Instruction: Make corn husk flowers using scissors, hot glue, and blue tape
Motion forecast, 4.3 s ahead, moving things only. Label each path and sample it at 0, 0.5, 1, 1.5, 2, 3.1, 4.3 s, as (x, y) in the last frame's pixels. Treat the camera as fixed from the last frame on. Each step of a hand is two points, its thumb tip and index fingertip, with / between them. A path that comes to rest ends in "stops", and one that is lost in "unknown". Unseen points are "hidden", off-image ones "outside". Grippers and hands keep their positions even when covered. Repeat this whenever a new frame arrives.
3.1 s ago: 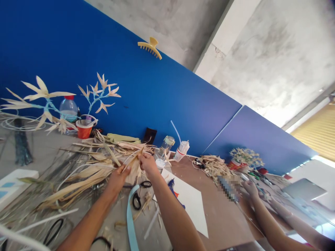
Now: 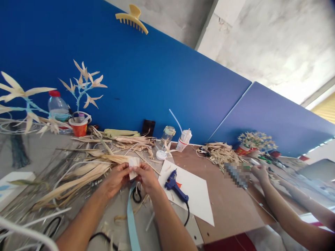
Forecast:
pale corn husk piece: (133, 166) (134, 167) (135, 167) (135, 168) (136, 168) (129, 167) (118, 164)
left hand: (135, 167)/(135, 166) (136, 168)/(137, 166) (137, 169)/(138, 167) (137, 170)/(139, 167) (138, 170)/(141, 165) (131, 162)/(129, 164) (123, 158)/(119, 161)
right hand: (133, 167)/(136, 169) (134, 168)/(135, 170) (134, 168)/(135, 170) (135, 168)/(135, 170) (137, 168)/(137, 171) (154, 156)/(158, 162) (145, 160)/(146, 170)

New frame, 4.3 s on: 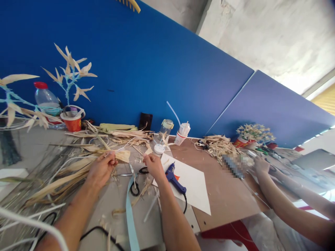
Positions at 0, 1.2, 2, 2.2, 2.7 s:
light blue tape strip: (130, 214) (118, 209) (110, 224) hidden hidden
left hand: (118, 153)/(114, 156) (116, 150)/(111, 153) (123, 155)/(121, 156) stops
right hand: (141, 154)/(143, 163) (109, 185)/(115, 160) (145, 173)/(142, 168) (143, 171)/(140, 162) (145, 157)/(144, 152)

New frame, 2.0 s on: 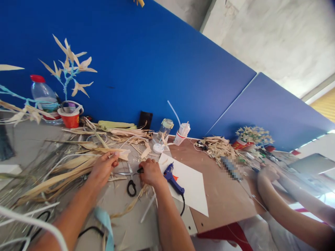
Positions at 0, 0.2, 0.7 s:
right hand: (143, 172)/(140, 168) (141, 171)/(138, 161) (143, 157)/(142, 151)

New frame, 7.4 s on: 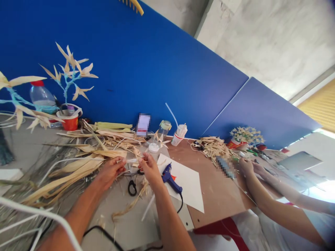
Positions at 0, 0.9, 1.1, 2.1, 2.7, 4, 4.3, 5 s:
black-handled scissors: (133, 180) (132, 178) (132, 178) (134, 165) (132, 171) (134, 171) (134, 171) (139, 166)
pale corn husk piece: (131, 161) (124, 160) (125, 162) (128, 168) (130, 166) (122, 158) stops
long twisted husk strand: (132, 204) (132, 204) (132, 204) (135, 194) (137, 199) (138, 203) (138, 203) (136, 195)
left hand: (129, 160)/(125, 164) (124, 155)/(122, 159) (125, 156)/(122, 160) (128, 162)/(127, 164) (129, 161)/(128, 163) (120, 153)/(119, 156) (119, 153)/(118, 155) (122, 155)/(119, 159)
right hand: (138, 159)/(141, 154) (142, 165)/(139, 162) (144, 171)/(140, 170) (142, 165)/(140, 163) (132, 173)/(129, 162) (131, 176)/(129, 171) (132, 175)/(130, 171) (134, 168)/(134, 163)

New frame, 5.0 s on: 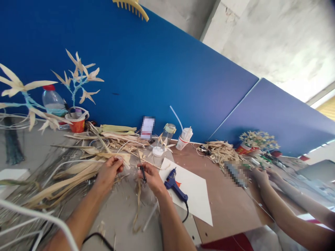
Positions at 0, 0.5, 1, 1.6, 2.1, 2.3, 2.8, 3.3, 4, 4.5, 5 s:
black-handled scissors: (142, 170) (135, 176) (134, 176) (134, 176) (143, 177) (139, 179) (138, 180) (138, 180) (140, 180) (141, 167) (141, 168)
pale corn husk piece: (126, 164) (122, 161) (122, 161) (122, 160) (121, 159) (120, 161) (121, 161) (121, 161) (119, 160) (122, 160) (128, 162)
long twisted husk strand: (139, 202) (141, 210) (141, 210) (141, 211) (143, 212) (145, 213) (146, 213) (146, 213) (146, 214) (143, 203) (143, 201)
left hand: (126, 159)/(122, 162) (121, 157)/(119, 160) (122, 157)/(119, 161) (122, 157)/(119, 160) (119, 155)/(118, 161) (118, 155)/(118, 160) (121, 156)/(120, 162) (122, 156)/(120, 162) (120, 156)/(119, 161) (124, 158)/(120, 159) (128, 162)/(126, 160)
right hand: (137, 172)/(137, 167) (131, 181)/(130, 177) (131, 181)/(130, 177) (132, 182)/(130, 178) (138, 179)/(137, 176) (137, 186)/(136, 182) (137, 186)/(136, 184) (137, 186)/(136, 185) (138, 187)/(137, 184) (143, 175)/(144, 161) (144, 172)/(147, 158)

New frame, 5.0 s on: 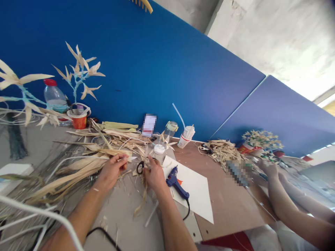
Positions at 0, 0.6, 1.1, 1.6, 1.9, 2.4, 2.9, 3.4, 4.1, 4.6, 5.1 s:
pale corn husk piece: (130, 159) (139, 164) (152, 161) (151, 160) (151, 161) (154, 160) (156, 158) (158, 156) (157, 157) (157, 158) (152, 160)
broad tan corn husk: (119, 152) (119, 152) (119, 152) (119, 152) (119, 152) (122, 149) (129, 147) stops
left hand: (130, 159)/(128, 157) (140, 165)/(138, 165) (125, 166)/(130, 165) (127, 171)/(128, 172) (120, 170)/(125, 171) (120, 161)/(127, 158) (126, 162)/(129, 159) (132, 155)/(133, 154) (121, 188)/(129, 189) (130, 178)/(131, 182) (123, 166)/(132, 162)
right hand: (146, 169)/(149, 155) (144, 161)/(141, 167) (152, 158)/(151, 165) (151, 158)/(149, 164) (150, 159)/(148, 165) (154, 157)/(151, 163) (156, 156)/(155, 163) (158, 155)/(156, 163) stops

